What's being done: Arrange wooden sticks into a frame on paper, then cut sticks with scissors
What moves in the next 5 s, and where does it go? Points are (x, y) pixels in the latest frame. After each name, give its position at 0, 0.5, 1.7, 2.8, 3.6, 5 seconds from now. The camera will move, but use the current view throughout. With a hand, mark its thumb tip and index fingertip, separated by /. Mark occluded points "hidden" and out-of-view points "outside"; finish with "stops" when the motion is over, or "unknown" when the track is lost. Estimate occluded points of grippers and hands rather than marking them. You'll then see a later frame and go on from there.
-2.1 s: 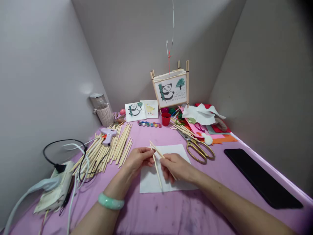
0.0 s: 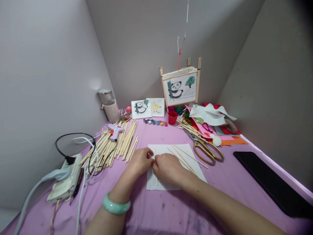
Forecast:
wooden stick: (156, 173) (157, 176) (157, 171) (157, 165) stops
wooden stick: (179, 161) (179, 161) (179, 161) (177, 157) (174, 183) (179, 183)
right hand: (155, 162)/(157, 165) (156, 162)/(157, 164) (157, 162)/(158, 164) (179, 158)/(181, 158) (183, 180)/(180, 183) (196, 154)/(195, 157)

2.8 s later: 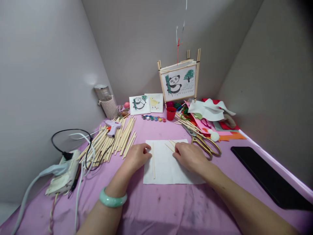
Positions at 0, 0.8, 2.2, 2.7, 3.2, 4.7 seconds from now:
wooden stick: (174, 152) (170, 177) (175, 177) stops
wooden stick: (173, 145) (173, 145) (173, 145) (182, 152) (182, 153) (188, 160)
wooden stick: (175, 142) (175, 142) (189, 151) (178, 145) (187, 149) (189, 150)
right hand: (176, 153)/(178, 153) (178, 175)/(176, 178) (193, 149)/(191, 152) (182, 150)/(183, 152) (189, 146)/(188, 148) (189, 157)/(186, 153)

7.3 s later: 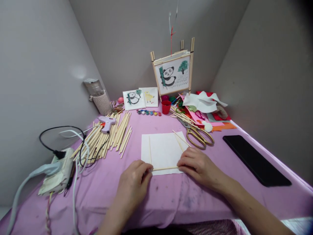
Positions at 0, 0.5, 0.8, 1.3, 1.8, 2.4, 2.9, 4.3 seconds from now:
left hand: (148, 172)/(153, 171) (148, 173)/(153, 171) (148, 172)/(153, 171) (149, 173)/(153, 171) (149, 157)/(149, 154) (151, 155)/(150, 155) (150, 157)/(150, 154) (149, 160)/(152, 158)
right hand: (180, 166)/(179, 169) (180, 167)/(179, 170) (180, 167)/(179, 171) (182, 164)/(180, 166) (185, 152)/(189, 156) (186, 151)/(190, 157) (187, 152)/(190, 158) (187, 153)/(192, 159)

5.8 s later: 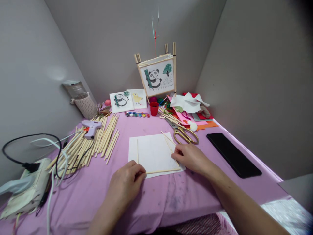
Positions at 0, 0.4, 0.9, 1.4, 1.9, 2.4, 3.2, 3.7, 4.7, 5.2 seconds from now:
left hand: (142, 172)/(145, 175) (142, 172)/(144, 176) (142, 172)/(144, 176) (141, 174)/(145, 172) (138, 172)/(142, 171) (137, 173)/(142, 176) (139, 179)/(141, 181) (143, 177)/(141, 183) (139, 169)/(143, 170) (139, 168)/(142, 168)
right hand: (175, 154)/(178, 159) (175, 153)/(177, 157) (175, 164)/(175, 167) (176, 169)/(172, 171) (173, 166)/(171, 171) (172, 167)/(171, 172) (173, 172)/(173, 177) (170, 166)/(172, 171) (170, 162)/(169, 165) (175, 158)/(174, 161)

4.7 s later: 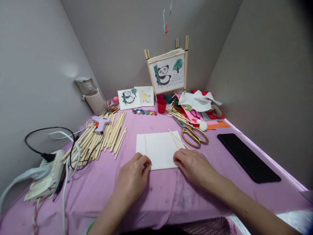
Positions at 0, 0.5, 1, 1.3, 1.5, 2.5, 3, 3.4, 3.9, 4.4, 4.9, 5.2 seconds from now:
left hand: (146, 165)/(150, 167) (147, 165)/(149, 164) (144, 176)/(149, 176) (144, 179)/(149, 178) (144, 177)/(148, 177) (146, 154)/(142, 160) (144, 155)/(142, 160) (142, 155)/(142, 159) (142, 156)/(142, 160) (142, 157)/(142, 160) (143, 157)/(141, 161) (140, 147)/(139, 153)
right hand: (178, 161)/(177, 164) (184, 157)/(182, 160) (187, 165)/(185, 169) (187, 167)/(182, 170) (187, 168)/(183, 172) (181, 149)/(185, 155) (182, 150)/(185, 156) (182, 151)/(186, 157) (181, 152)/(186, 158) (181, 152)/(186, 157) (181, 152)/(186, 158) (182, 144)/(185, 150)

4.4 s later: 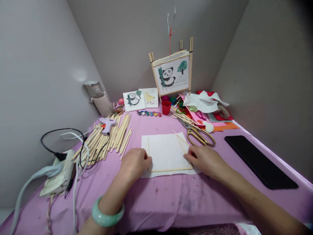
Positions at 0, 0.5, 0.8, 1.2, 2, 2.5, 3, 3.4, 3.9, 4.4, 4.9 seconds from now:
wooden stick: (149, 153) (149, 153) (149, 154) (149, 154) (149, 154) (149, 154) (149, 154) (149, 154) (148, 154) (149, 142) (162, 129)
gold-handled scissors: (195, 133) (195, 133) (195, 133) (195, 133) (195, 133) (195, 133) (194, 131) (195, 134) (197, 131) (216, 113) (197, 129)
left hand: (147, 158)/(147, 161) (148, 158)/(146, 162) (146, 148)/(144, 154) (143, 136)/(146, 135) (144, 135)/(146, 136) (145, 136)/(148, 136) (144, 137)/(145, 139) (151, 147)/(147, 150) (146, 147)/(146, 150) (154, 135)/(150, 136) (164, 128)/(165, 122)
right hand: (187, 154)/(191, 159) (187, 154)/(192, 160) (188, 146)/(191, 152) (182, 133)/(181, 134) (178, 132)/(177, 134) (178, 133)/(177, 135) (193, 126)/(194, 129) (194, 134)/(196, 134) (194, 133)/(197, 131) (216, 119)/(206, 113) (187, 133)/(186, 126)

